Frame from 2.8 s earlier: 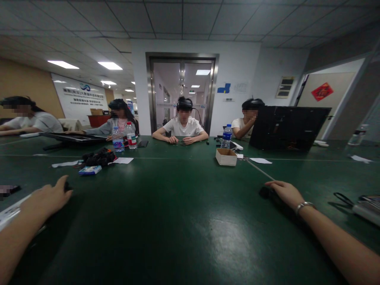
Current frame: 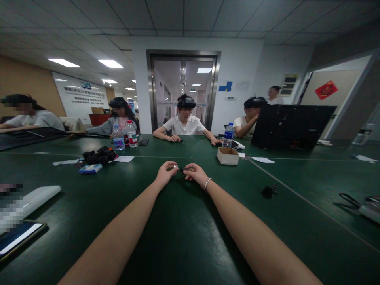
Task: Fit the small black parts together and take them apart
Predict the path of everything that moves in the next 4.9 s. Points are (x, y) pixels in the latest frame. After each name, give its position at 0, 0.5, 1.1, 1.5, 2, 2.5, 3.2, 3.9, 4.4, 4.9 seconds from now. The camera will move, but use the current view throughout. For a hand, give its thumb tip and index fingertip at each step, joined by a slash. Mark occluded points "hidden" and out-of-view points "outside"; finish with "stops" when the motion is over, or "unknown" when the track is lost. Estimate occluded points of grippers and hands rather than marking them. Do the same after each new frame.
left hand: (179, 168)/(176, 164) (180, 168)/(178, 167) (181, 168)/(177, 169) (181, 169)/(178, 167) (182, 170)/(178, 168) (182, 170)/(178, 169) (181, 169)/(179, 172) (180, 168)/(179, 173) (181, 171)/(179, 169) (180, 167)/(177, 174)
right hand: (183, 172)/(186, 168) (182, 174)/(184, 170) (181, 174)/(184, 170) (183, 169)/(185, 168) (182, 170)/(185, 170) (183, 168)/(186, 174) stops

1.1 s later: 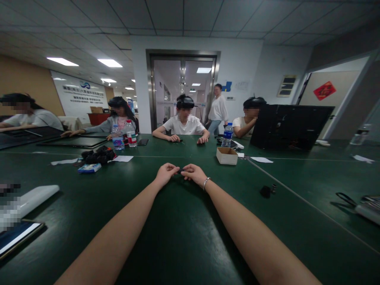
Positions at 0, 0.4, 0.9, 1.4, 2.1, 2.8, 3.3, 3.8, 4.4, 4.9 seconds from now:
left hand: (180, 168)/(176, 168) (180, 169)/(177, 167) (181, 170)/(177, 167) (181, 170)/(178, 168) (180, 168)/(178, 171) (179, 167)/(178, 172) (180, 171)/(179, 168) (179, 167)/(176, 174) (178, 167)/(176, 176) (178, 165)/(177, 168)
right hand: (180, 174)/(184, 170) (182, 169)/(184, 168) (181, 170)/(184, 169) (182, 168)/(185, 173) (181, 171)/(185, 175) (180, 171)/(186, 174) (183, 164)/(185, 178) (179, 176)/(184, 176) (180, 180)/(183, 172) (180, 175)/(185, 171)

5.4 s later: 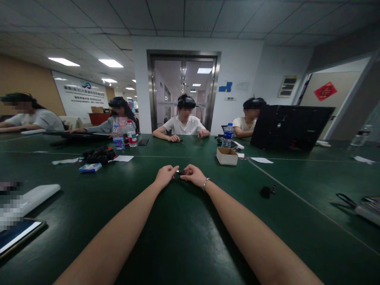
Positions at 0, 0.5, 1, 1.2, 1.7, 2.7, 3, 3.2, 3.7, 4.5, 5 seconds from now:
left hand: (178, 166)/(174, 175) (178, 166)/(177, 169) (179, 168)/(178, 168) (175, 163)/(176, 174) (179, 168)/(177, 175) (177, 171)/(178, 170) (177, 167)/(178, 175) stops
right hand: (179, 179)/(185, 172) (180, 173)/(185, 173) stops

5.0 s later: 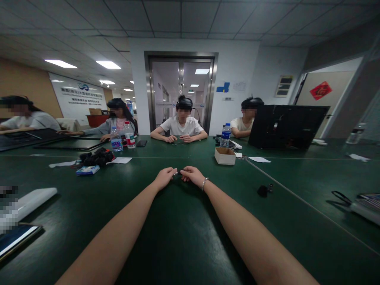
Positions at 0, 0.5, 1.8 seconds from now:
left hand: (177, 168)/(176, 175) (178, 168)/(177, 176) (172, 165)/(171, 166)

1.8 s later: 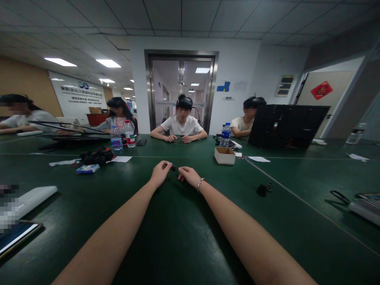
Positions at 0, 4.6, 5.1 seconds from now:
small black USB adapter: (173, 168) (71, 197) (71, 197)
small black USB adapter: (262, 190) (184, 182) (183, 182)
left hand: (171, 164)/(171, 165) (189, 184)/(187, 183) (188, 184)/(187, 183)

